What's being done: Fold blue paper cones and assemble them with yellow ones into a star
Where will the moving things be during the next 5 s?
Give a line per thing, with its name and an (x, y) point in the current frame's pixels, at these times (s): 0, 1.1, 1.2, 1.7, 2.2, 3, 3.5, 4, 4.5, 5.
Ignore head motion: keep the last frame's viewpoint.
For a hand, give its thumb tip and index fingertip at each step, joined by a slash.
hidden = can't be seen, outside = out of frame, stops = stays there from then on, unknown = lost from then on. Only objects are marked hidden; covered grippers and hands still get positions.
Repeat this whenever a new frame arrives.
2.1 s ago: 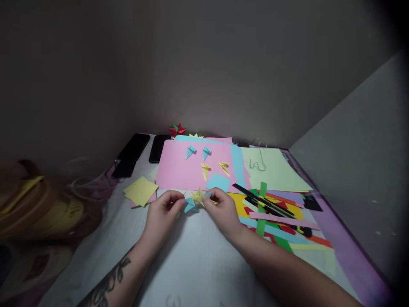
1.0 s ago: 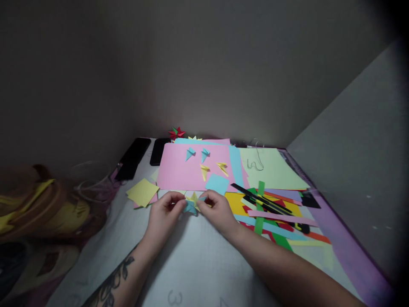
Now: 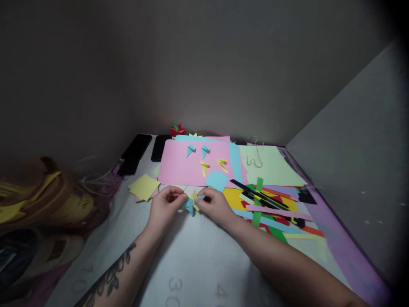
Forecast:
left hand: (187, 194)/(183, 193) (187, 200)/(189, 200) (185, 199)/(188, 202) (187, 199)/(190, 200) (185, 199)/(185, 203) (187, 197)/(190, 195) (188, 199)/(189, 200) (186, 197)/(184, 205) (185, 194)/(181, 205) (188, 198)/(190, 197)
right hand: (197, 199)/(197, 202) (197, 198)/(200, 204) (197, 198)/(198, 202) (198, 197)/(197, 199) (198, 198)/(196, 199) (197, 199)/(195, 202) (196, 198)/(197, 203) (195, 200)/(204, 207) (195, 199)/(205, 205) (196, 197)/(207, 204)

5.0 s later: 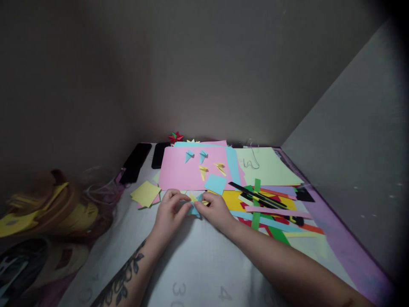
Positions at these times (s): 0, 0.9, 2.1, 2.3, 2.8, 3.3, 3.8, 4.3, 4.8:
yellow folded paper cone: (203, 172) (203, 172) (203, 172) (203, 172) (203, 172) (203, 169) (170, 164) (188, 216) (186, 217)
left hand: (188, 203)/(190, 201) (185, 198)/(185, 202) (189, 203)/(187, 199) (184, 199)/(183, 194) (189, 166)/(186, 165) (205, 156)/(202, 154) (183, 166)/(182, 168) (188, 210)/(182, 210) (184, 211)/(181, 210)
right hand: (196, 201)/(207, 208) (195, 201)/(205, 210) (195, 205)/(198, 207) (196, 204)/(198, 206) (198, 200)/(200, 201) (196, 207)/(196, 208) (197, 203)/(198, 205) (199, 195)/(202, 202) (193, 207)/(196, 210)

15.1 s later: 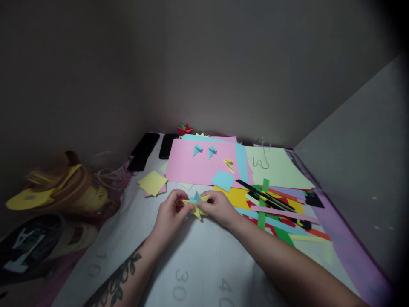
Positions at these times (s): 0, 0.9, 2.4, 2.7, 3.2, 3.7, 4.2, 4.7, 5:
left hand: (191, 205)/(188, 199) (187, 205)/(191, 209) (189, 201)/(191, 202) (188, 200)/(188, 206) (187, 199)/(184, 209) (193, 203)/(190, 198) (195, 207)/(192, 200) (194, 203)/(189, 198) (191, 200)/(187, 204)

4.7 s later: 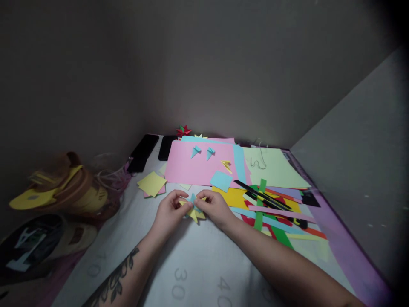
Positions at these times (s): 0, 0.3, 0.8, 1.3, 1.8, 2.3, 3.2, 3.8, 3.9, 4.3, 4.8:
blue and yellow paper star: (194, 206) (195, 205) (194, 206) (195, 205) (193, 208) (198, 204) (201, 195) (200, 196) (201, 195) (202, 197) (199, 200)
blue folded paper cone: (210, 153) (210, 153) (210, 153) (210, 153) (210, 153) (210, 153) (210, 153) (212, 149) (215, 145) (190, 176) (190, 208)
left hand: (193, 203)/(187, 198) (190, 200)/(186, 204) (191, 202)/(185, 200) (193, 204)/(186, 194) (191, 205)/(186, 193) (198, 201)/(191, 190) (205, 149)/(206, 151) (215, 153)/(212, 147) (218, 150)/(216, 146) (196, 172)/(195, 173) (188, 200)/(187, 202)
right hand: (195, 202)/(197, 204) (196, 201)/(198, 203) (195, 202)/(198, 203) (197, 197)/(200, 202) (197, 204)/(196, 196) (202, 200)/(203, 191) (203, 192)/(205, 182) (203, 193)/(205, 183) (203, 192)/(205, 183) (204, 191)/(208, 182) (203, 196)/(206, 187)

